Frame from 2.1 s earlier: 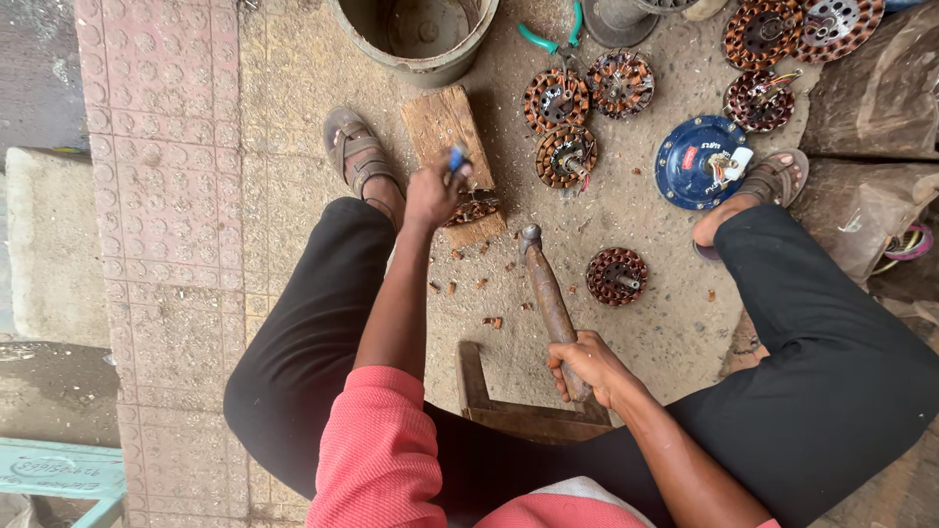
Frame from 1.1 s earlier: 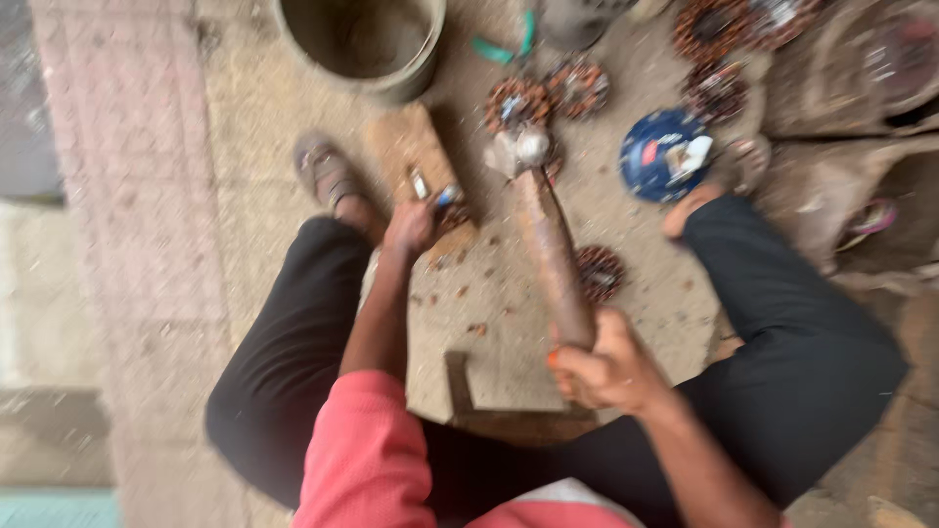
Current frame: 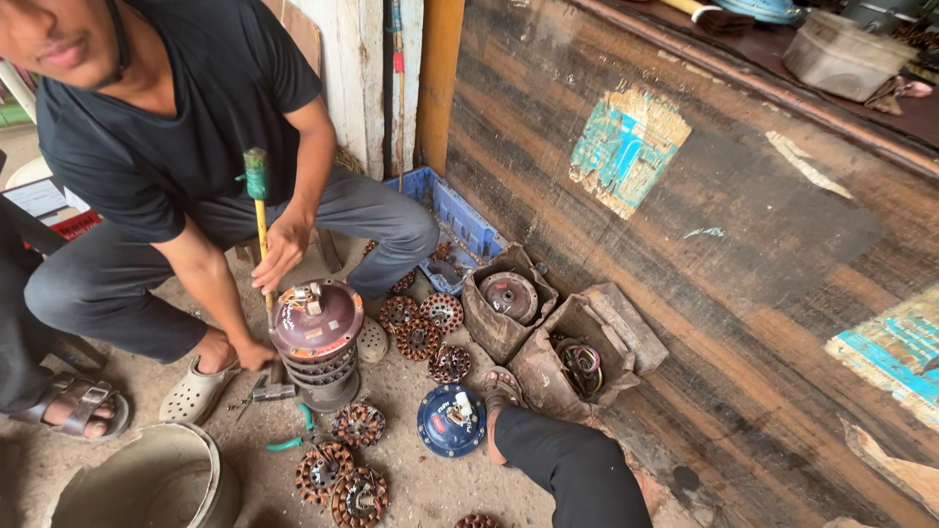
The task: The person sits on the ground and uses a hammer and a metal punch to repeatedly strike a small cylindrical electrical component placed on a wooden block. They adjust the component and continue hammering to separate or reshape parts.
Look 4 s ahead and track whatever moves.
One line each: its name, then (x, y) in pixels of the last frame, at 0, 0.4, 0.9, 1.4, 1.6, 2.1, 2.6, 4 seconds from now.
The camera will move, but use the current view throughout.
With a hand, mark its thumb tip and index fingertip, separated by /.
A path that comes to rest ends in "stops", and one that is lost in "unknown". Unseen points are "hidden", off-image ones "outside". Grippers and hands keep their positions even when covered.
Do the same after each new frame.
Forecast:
blue-handled metal punch: (294, 524) (287, 514) outside outside outside outside outside outside
right hand: (445, 386)/(449, 389) (454, 386)/(457, 391) outside outside outside outside outside outside

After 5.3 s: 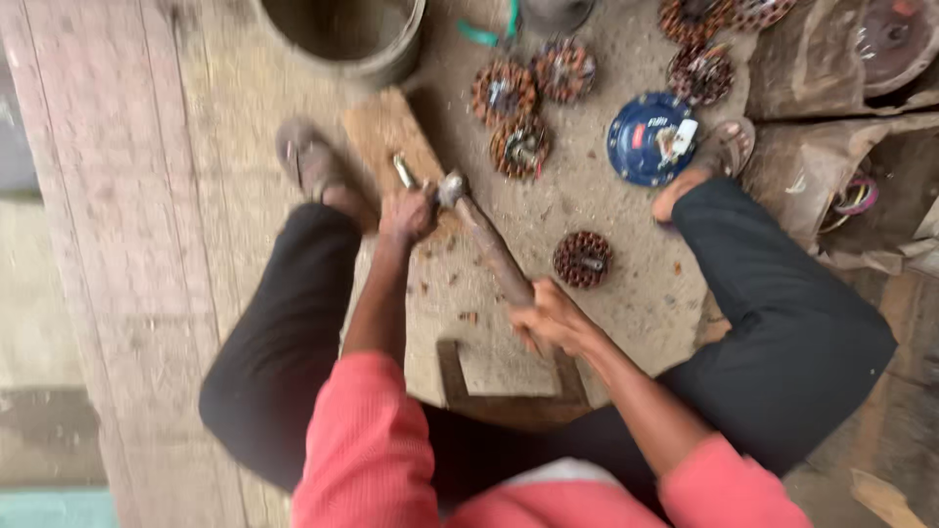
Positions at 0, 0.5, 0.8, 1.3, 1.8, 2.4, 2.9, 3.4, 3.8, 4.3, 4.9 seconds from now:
ball-peen hammer with wooden handle: (496, 257) (500, 254) (523, 238) (499, 280) (502, 277) (506, 275) (506, 277) (507, 277) (517, 240) (548, 329) (523, 302)
blue-handled metal punch: (430, 195) (427, 193) (368, 156) (414, 199) (401, 185) (419, 188) (415, 185) (420, 185) (426, 184) (415, 181) (427, 195)
left hand: (434, 199)/(432, 186) (432, 194)/(427, 179) (385, 155)/(387, 157) (408, 216)/(400, 208) (427, 190)/(426, 183) (437, 190)/(427, 194) (436, 191)/(429, 193) (436, 191)/(431, 191) (439, 192)/(438, 185) (417, 181)/(414, 181) (406, 217)/(408, 209)
right hand: (498, 316)/(503, 308) (505, 310)/(507, 304) (520, 294)/(524, 297) (501, 314)/(503, 315) (503, 313)/(506, 313) (508, 311)/(510, 311) (509, 313)/(511, 312) (510, 313)/(512, 312) (547, 339)/(544, 330) (546, 356)/(550, 361) (522, 335)/(527, 338)

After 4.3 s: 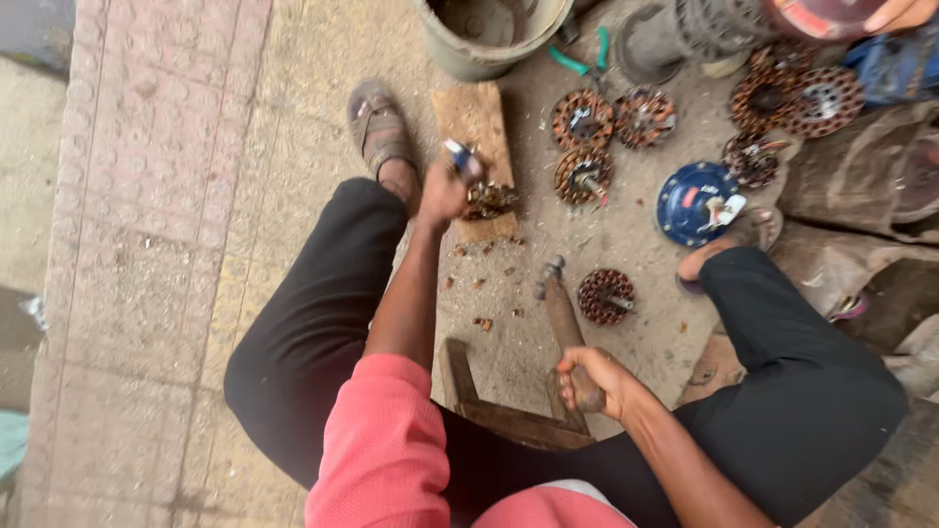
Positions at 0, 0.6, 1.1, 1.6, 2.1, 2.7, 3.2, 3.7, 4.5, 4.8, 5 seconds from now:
ball-peen hammer with wooden handle: (568, 331) (546, 301) (546, 293) (566, 274) (599, 263) (608, 272) (624, 253) (597, 238) (547, 262) (601, 287) (581, 296)
blue-handled metal punch: (461, 161) (467, 178) (481, 152) (484, 169) (495, 182) (459, 150) (487, 170) (483, 179) (475, 183) (436, 128) (462, 164)
left hand: (464, 161)/(458, 160) (441, 194)/(445, 186) (500, 166)/(496, 162) (495, 179)/(489, 170) (504, 198)/(494, 172) (467, 164)/(465, 159) (487, 181)/(486, 160) (488, 191)/(482, 171) (479, 183)/(475, 172) (459, 155)/(446, 153) (453, 187)/(442, 178)
right hand: (562, 357)/(564, 362) (539, 333)/(543, 337) (536, 323)/(539, 325) (561, 326)/(567, 327) (604, 356)/(617, 348) (599, 341)/(596, 332) (625, 354)/(619, 342) (608, 338)/(614, 331) (549, 307)/(557, 305) (593, 345)/(596, 343) (575, 345)/(580, 351)

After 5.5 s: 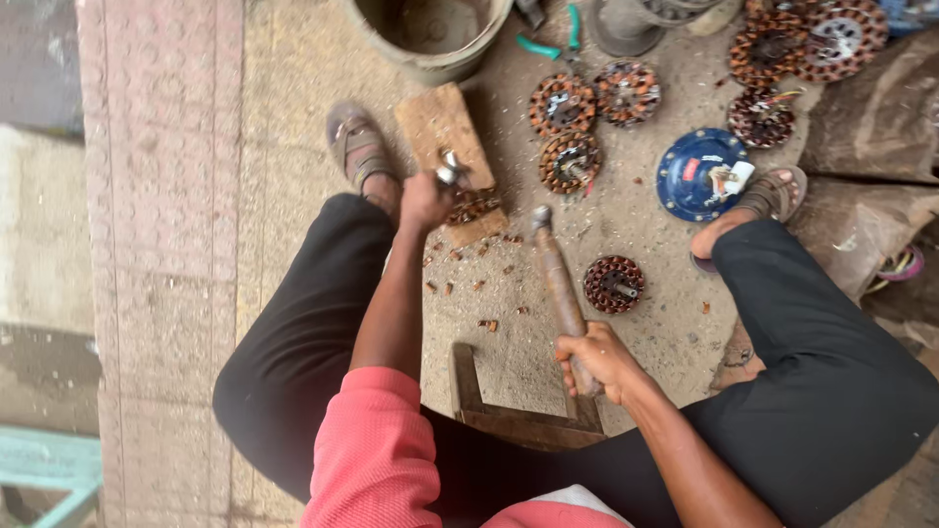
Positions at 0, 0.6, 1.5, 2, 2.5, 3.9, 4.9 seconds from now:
ball-peen hammer with wooden handle: (563, 296) (573, 288) (532, 296) (597, 276) (548, 265) (581, 283) (564, 289)
blue-handled metal punch: (445, 177) (467, 181) (481, 213) (474, 162) (476, 190) (415, 159) (419, 161)
left hand: (465, 177)/(456, 172) (472, 193)/(457, 192) (489, 208)/(485, 183) (473, 182)/(468, 177) (471, 198)/(476, 174) (436, 187)/(426, 177) (440, 167)/(430, 174)
right hand: (558, 352)/(564, 349) (568, 337)/(572, 342) (577, 308)/(587, 308) (595, 361)/(595, 351) (521, 327)/(532, 324) (572, 349)/(576, 345) (554, 338)/(556, 340)

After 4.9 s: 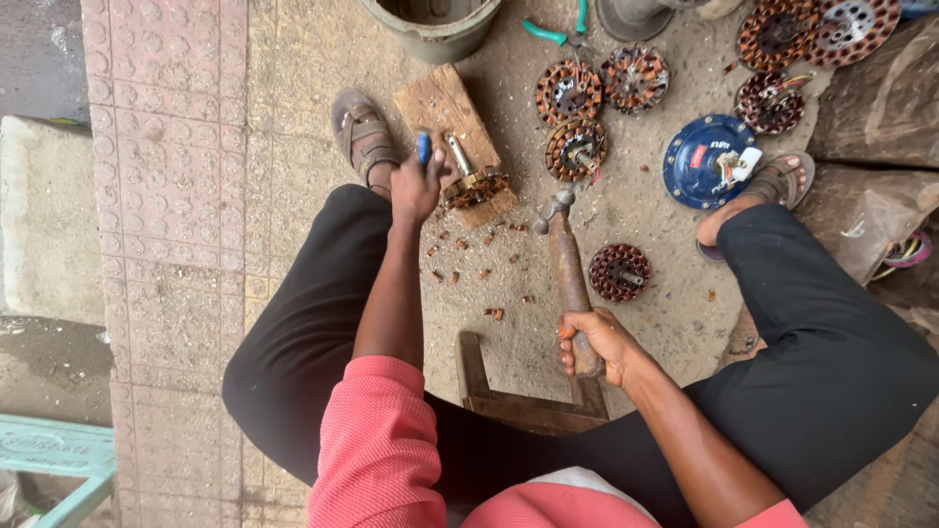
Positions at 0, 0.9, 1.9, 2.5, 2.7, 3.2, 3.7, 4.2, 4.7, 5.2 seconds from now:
ball-peen hammer with wooden handle: (572, 280) (560, 288) (570, 236) (685, 171) (569, 281) (601, 243) (562, 210) (537, 245) (578, 306) (570, 294)
blue-handled metal punch: (424, 154) (455, 150) (463, 164) (482, 165) (483, 163) (469, 157) (471, 168) (440, 162) (450, 170) (432, 137)
left hand: (446, 159)/(436, 167) (472, 155)/(475, 144) (467, 175)/(467, 151) (482, 184)/(479, 159) (473, 171)/(466, 169) (476, 168)/(466, 162) (473, 185)/(469, 159) (460, 169)/(454, 160) (442, 194)/(432, 183) (455, 136)/(456, 133)
right hand: (563, 329)/(565, 331) (552, 329)/(556, 334) (590, 345)/(589, 336) (535, 311)/(547, 304) (571, 342)/(580, 346) (622, 352)/(621, 341) (590, 316)/(593, 307) (563, 329)/(570, 327) (571, 349)/(573, 349) (562, 344)/(566, 347)

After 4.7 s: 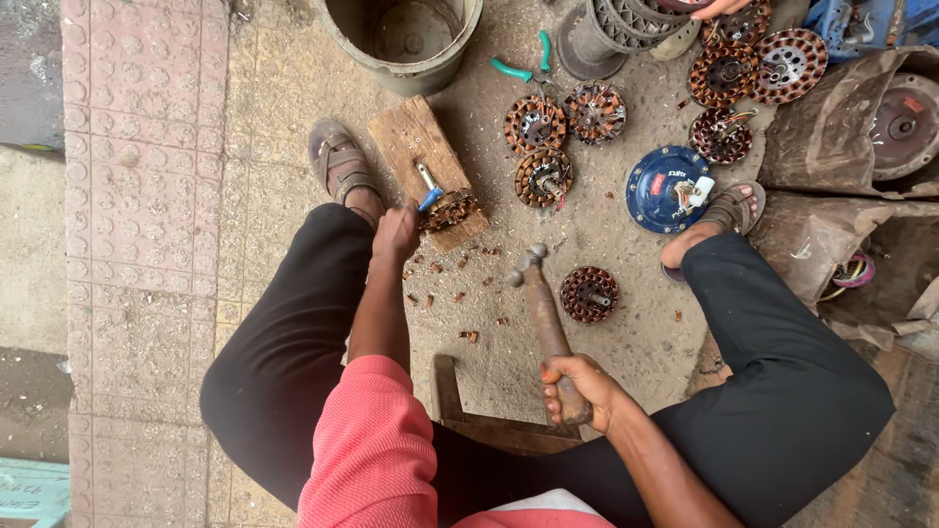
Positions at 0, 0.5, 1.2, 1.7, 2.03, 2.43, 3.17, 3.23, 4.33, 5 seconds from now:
ball-peen hammer with wooden handle: (550, 331) (542, 320) (537, 318) (549, 279) (499, 255) (563, 244) (564, 261) (577, 245) (539, 292) (543, 278)
blue-handled metal punch: (427, 202) (409, 172) (437, 177) (440, 179) (448, 193) (471, 198) (443, 193) (447, 194) (435, 186) (436, 191)
left hand: (419, 225)/(409, 215) (430, 170)/(432, 168) (450, 185)/(440, 187) (448, 187)/(447, 174) (460, 209)/(453, 186) (464, 211)/(463, 195) (442, 202)/(448, 187) (444, 205)/(450, 190) (425, 217)/(422, 203) (451, 200)/(447, 196)
right hand: (545, 374)/(546, 373) (536, 369)/(540, 372) (533, 368)/(539, 372) (561, 367)/(564, 361) (517, 319)/(527, 322) (536, 302)/(540, 297) (586, 369)/(583, 358) (580, 371)/(578, 358) (546, 341)/(553, 343) (543, 327)/(550, 333)

